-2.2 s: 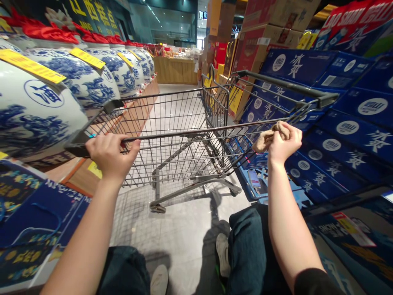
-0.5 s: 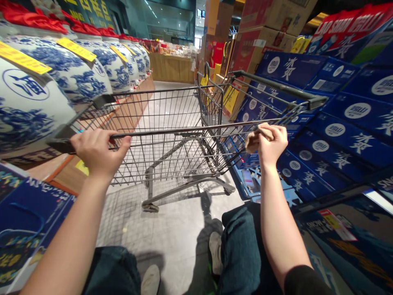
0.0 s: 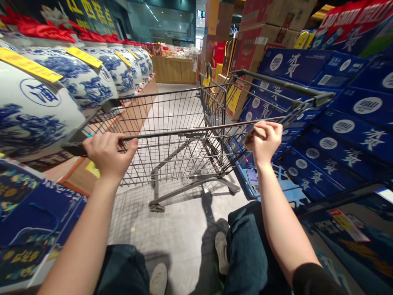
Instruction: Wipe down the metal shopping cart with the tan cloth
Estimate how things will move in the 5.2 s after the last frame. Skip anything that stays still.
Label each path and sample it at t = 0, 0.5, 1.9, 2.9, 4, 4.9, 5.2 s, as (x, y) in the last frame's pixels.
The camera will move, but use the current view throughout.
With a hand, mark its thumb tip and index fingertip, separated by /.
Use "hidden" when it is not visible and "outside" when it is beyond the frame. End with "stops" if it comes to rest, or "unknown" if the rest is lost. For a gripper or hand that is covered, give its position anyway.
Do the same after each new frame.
tan cloth: (251, 139) (240, 148) (234, 150) (219, 153) (209, 149) (197, 153) (195, 148)
right hand: (256, 135)/(253, 129) (247, 136)/(242, 132) (238, 139)/(234, 136) (223, 145)/(216, 143) (213, 146)/(205, 143) (200, 149)/(191, 148) (199, 148)/(189, 148)

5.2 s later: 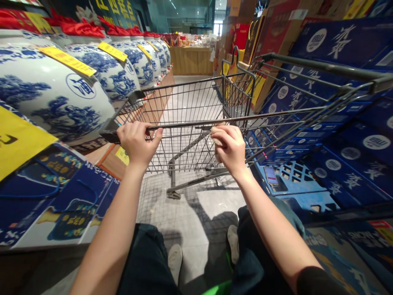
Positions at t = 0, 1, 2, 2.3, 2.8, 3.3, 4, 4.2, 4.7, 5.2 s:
tan cloth: (216, 138) (214, 141) (228, 139) (253, 136) (293, 128) (257, 135) (251, 137) (255, 133) (223, 141) (225, 142)
left hand: (159, 129)/(153, 132) (159, 129)/(153, 133) (160, 129)/(153, 133) (160, 129)/(152, 133) (160, 128)/(151, 133) (160, 128)/(152, 133) (167, 132)/(163, 132) (164, 136)/(164, 131) (150, 134)/(146, 144) (148, 137)/(153, 140)
right hand: (220, 139)/(211, 138) (213, 138)/(206, 139) (232, 134)/(225, 133) (259, 128)/(255, 126) (299, 120)/(299, 119) (264, 125)/(262, 123) (257, 126)/(253, 123) (260, 125)/(256, 122) (225, 133)/(220, 131) (228, 134)/(223, 131)

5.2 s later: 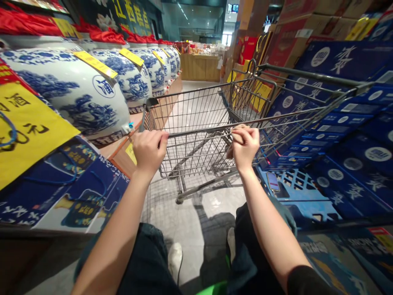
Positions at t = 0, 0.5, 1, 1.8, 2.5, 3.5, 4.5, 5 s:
tan cloth: (233, 143) (219, 147) (215, 148) (222, 147) (228, 149) (218, 144) (199, 140) (191, 143)
right hand: (236, 137)/(231, 134) (222, 139)/(216, 138) (219, 143)/(210, 142) (227, 146)/(217, 143) (233, 144)/(225, 141) (221, 146)/(212, 143) (200, 152)/(189, 148) (190, 152)/(183, 153)

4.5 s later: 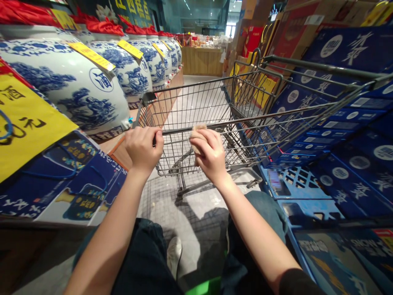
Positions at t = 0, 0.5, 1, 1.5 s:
tan cloth: (197, 136) (189, 139) (185, 140) (182, 144)
right hand: (198, 149)/(187, 145) (188, 148)/(181, 149) (185, 152)/(176, 147) (181, 154)/(171, 148)

